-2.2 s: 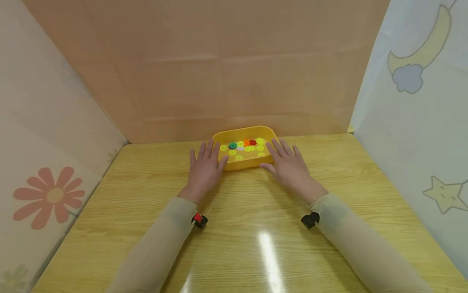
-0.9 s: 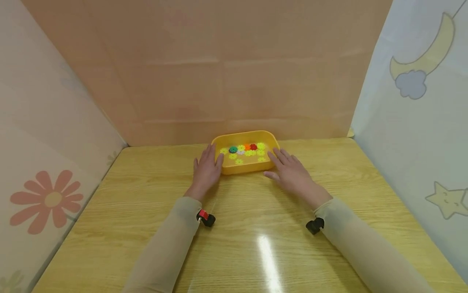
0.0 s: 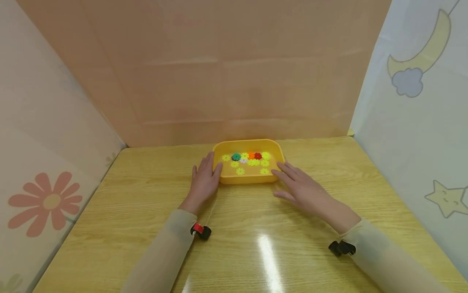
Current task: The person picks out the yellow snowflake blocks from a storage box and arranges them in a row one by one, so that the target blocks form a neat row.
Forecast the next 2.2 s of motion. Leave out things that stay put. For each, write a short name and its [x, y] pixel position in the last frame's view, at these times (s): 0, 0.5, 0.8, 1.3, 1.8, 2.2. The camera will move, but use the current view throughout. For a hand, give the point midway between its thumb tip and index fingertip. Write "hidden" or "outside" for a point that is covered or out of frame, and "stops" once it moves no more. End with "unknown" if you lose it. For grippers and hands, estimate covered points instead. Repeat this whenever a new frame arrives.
right hand: [279, 184] [284, 185] [276, 173] [259, 160] stops

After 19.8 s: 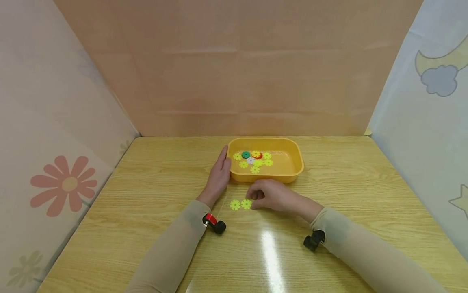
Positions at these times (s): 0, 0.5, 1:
right hand: [253, 206] [259, 195] [272, 162]

